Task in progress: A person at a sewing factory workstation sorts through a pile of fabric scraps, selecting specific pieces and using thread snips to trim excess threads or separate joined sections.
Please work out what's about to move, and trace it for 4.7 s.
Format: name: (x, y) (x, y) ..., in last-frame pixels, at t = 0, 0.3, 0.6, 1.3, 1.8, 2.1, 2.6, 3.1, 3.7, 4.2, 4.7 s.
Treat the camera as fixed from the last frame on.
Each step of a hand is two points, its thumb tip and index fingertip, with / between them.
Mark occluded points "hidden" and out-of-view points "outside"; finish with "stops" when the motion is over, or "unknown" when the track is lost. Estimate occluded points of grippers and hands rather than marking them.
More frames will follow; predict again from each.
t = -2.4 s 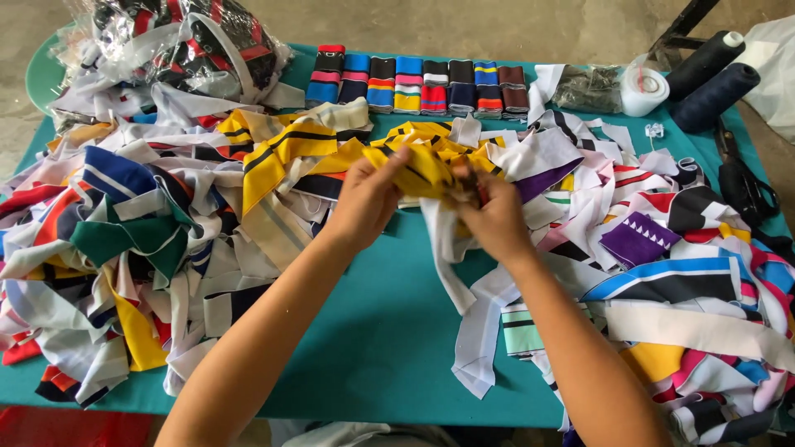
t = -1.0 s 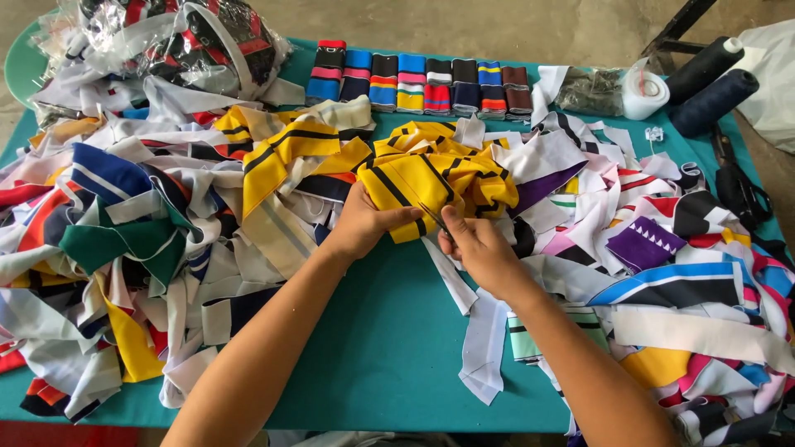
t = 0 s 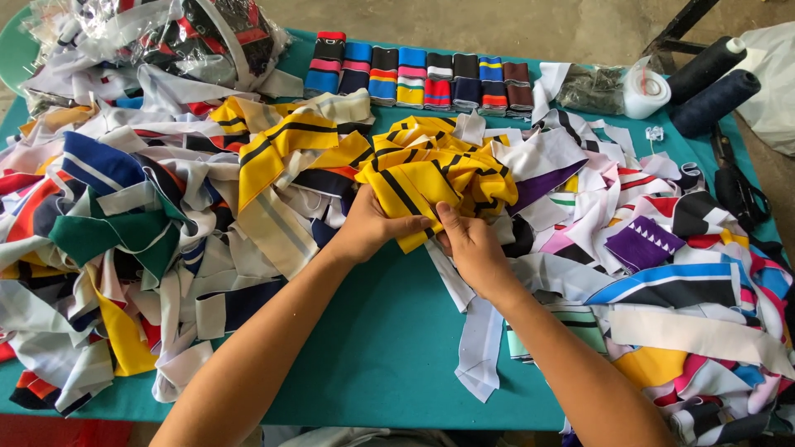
red-handled thread snips: hidden hidden hidden hidden hidden hidden (440, 236) hidden hidden (481, 205) (534, 176)
left hand: (436, 219)/(426, 191) (436, 220)/(427, 189) (438, 219)/(427, 191) (438, 225)/(429, 195) (440, 236)/(434, 201) (440, 234)/(435, 198) (443, 240)/(438, 205) (442, 238)/(437, 204) (435, 214)/(430, 197) (412, 184)/(427, 188) (370, 145)/(408, 148)
right hand: (442, 201)/(448, 252) (438, 201)/(443, 254) (437, 199)/(442, 254) (434, 197)/(444, 255) (440, 198)/(441, 254) (443, 201)/(441, 253) (444, 204)/(444, 255) (444, 203)/(446, 254) (436, 207)/(445, 263) (457, 209)/(455, 183) (510, 168)/(530, 139)

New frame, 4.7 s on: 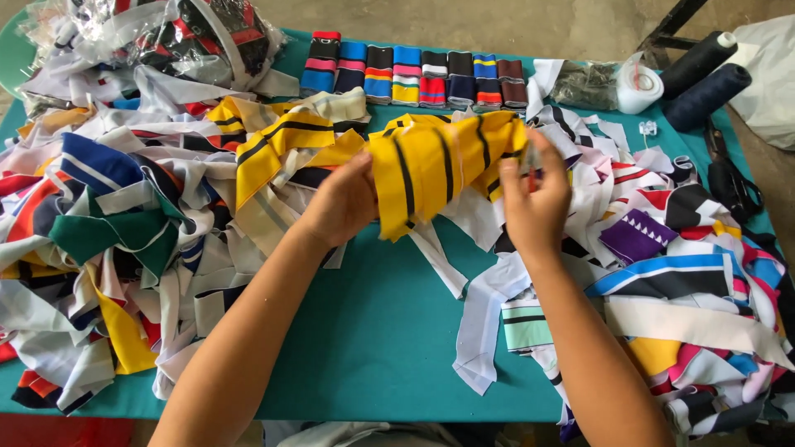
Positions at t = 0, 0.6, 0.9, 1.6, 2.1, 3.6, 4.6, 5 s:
yellow fabric with black stripes: (437, 164) (431, 184) (426, 176) (427, 175) (431, 173) (435, 170) (434, 176) (434, 176)
red-handled thread snips: (530, 171) (515, 180) (482, 197) (435, 224) (433, 221) (431, 219) hidden hidden
left hand: (370, 141)/(406, 144) (388, 156)/(431, 183) (406, 186)/(412, 166) (414, 195)/(399, 162) (417, 200)/(404, 164) (398, 162)/(413, 182) (443, 210)/(428, 191) (439, 210)/(426, 191)
right hand: (507, 164)/(527, 135) (484, 168)/(497, 161) (500, 166)/(455, 198) (443, 201)/(433, 249) (441, 201)/(432, 248) (446, 202)/(428, 243) (446, 188)/(431, 230) (441, 187)/(430, 233)

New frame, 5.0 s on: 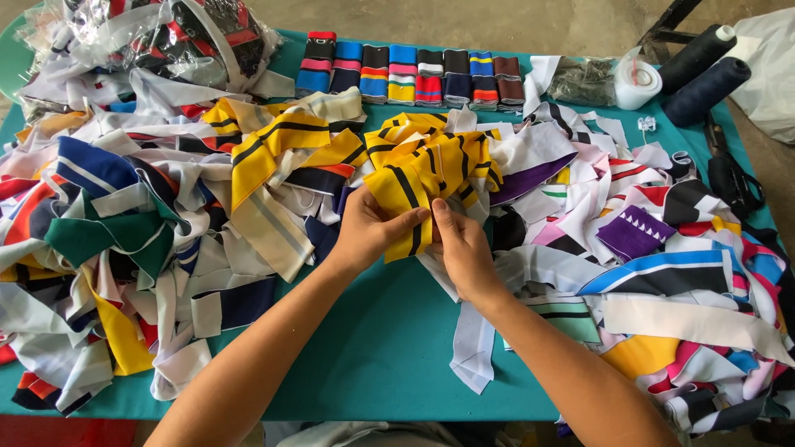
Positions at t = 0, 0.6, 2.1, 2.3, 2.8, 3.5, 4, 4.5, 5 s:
left hand: (431, 210)/(418, 191) (437, 218)/(424, 193) (436, 222)/(423, 192) (440, 229)/(429, 199) (439, 232)/(429, 198) (440, 234)/(429, 199) (440, 237)/(429, 203) (437, 242)/(429, 205) (438, 246)/(432, 208)
right hand: (432, 187)/(423, 233) (437, 190)/(432, 237) (446, 198)/(439, 240) (447, 195)/(441, 236) (446, 194)/(444, 238) stops

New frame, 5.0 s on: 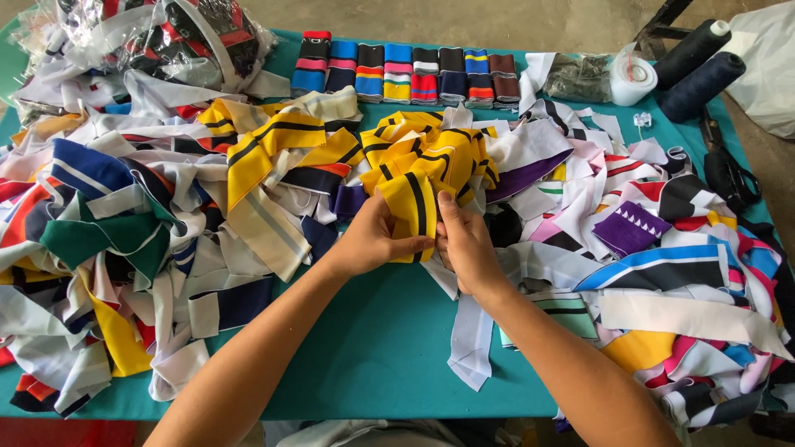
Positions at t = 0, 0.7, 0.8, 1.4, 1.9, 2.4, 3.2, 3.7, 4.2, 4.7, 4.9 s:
yellow fabric with black stripes: (422, 174) (423, 176) (423, 176) (423, 176) (422, 174) (409, 176) (419, 183) (403, 169) (398, 173) (400, 183) (401, 185)
red-handled thread snips: hidden hidden hidden hidden (438, 209) (475, 187) (508, 162) (534, 142) (461, 187) (463, 199) (472, 189)
left hand: (435, 244)/(429, 206) (434, 250)/(430, 213) (436, 251)/(430, 212) (434, 253)/(427, 221) (433, 250)/(425, 210) (420, 216)/(416, 195) (386, 166)/(400, 180) (384, 137)/(388, 130) (372, 146)/(400, 157) (409, 186)/(415, 181) (413, 188)/(413, 181)
right hand: (443, 192)/(444, 237) (446, 191)/(440, 235) (446, 190)/(440, 235) (444, 190)/(444, 237) (444, 186)/(443, 237) (458, 190)/(465, 171) (448, 210)/(455, 191) (513, 139)/(506, 132) (441, 194)/(460, 212) (446, 199)/(451, 189) (452, 201)/(472, 179)

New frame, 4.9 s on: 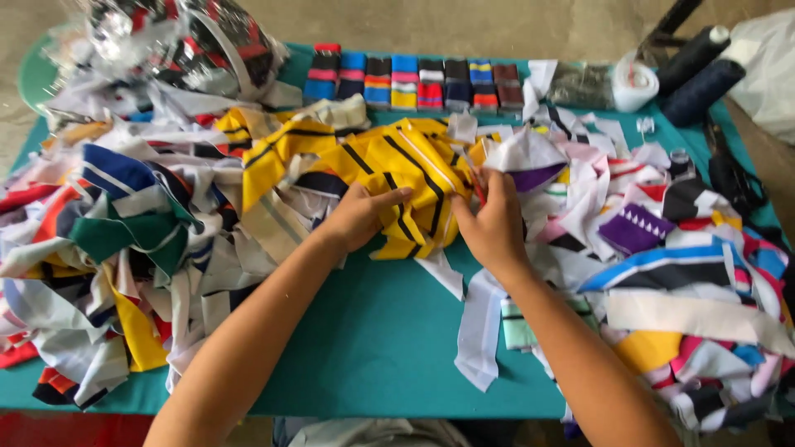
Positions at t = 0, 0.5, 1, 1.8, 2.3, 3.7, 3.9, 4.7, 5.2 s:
red-handled thread snips: (477, 186) (444, 190) (469, 196) (528, 159) (452, 193) (438, 208) (437, 207) (443, 204) (444, 205)
left hand: (419, 184)/(419, 179) (409, 179)/(410, 172) (423, 190)/(424, 166) (424, 153)/(439, 169) (402, 157)/(408, 172) (426, 189)/(417, 176) (428, 191)/(417, 177) (434, 194)/(424, 180) (438, 199)/(427, 181)
right hand: (457, 198)/(477, 177) (461, 186)/(447, 225) (432, 204)/(445, 204) (494, 162)/(497, 158) (468, 204)/(457, 205) (455, 217)/(439, 236) (455, 218)/(438, 236) (461, 219)/(443, 232) (460, 214)/(453, 242)

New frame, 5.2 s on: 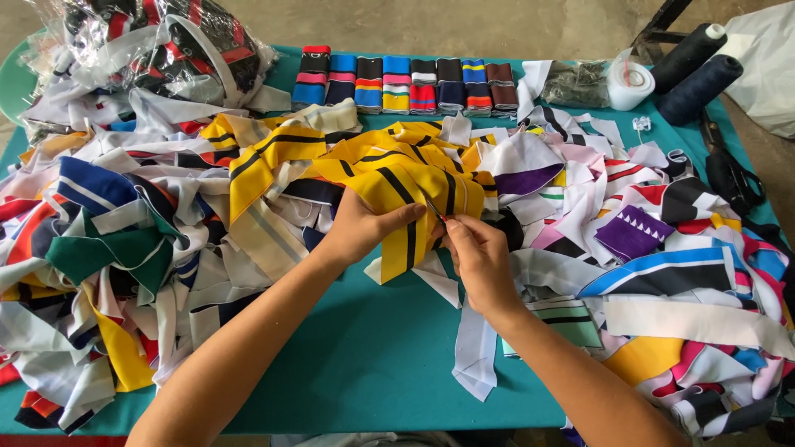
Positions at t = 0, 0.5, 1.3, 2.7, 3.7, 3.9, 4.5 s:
left hand: (429, 206)/(417, 187) (435, 215)/(422, 187) (432, 215)/(419, 188) (428, 217)/(419, 193) (439, 237)/(433, 202) (435, 241)/(433, 206) (431, 245)/(433, 217)

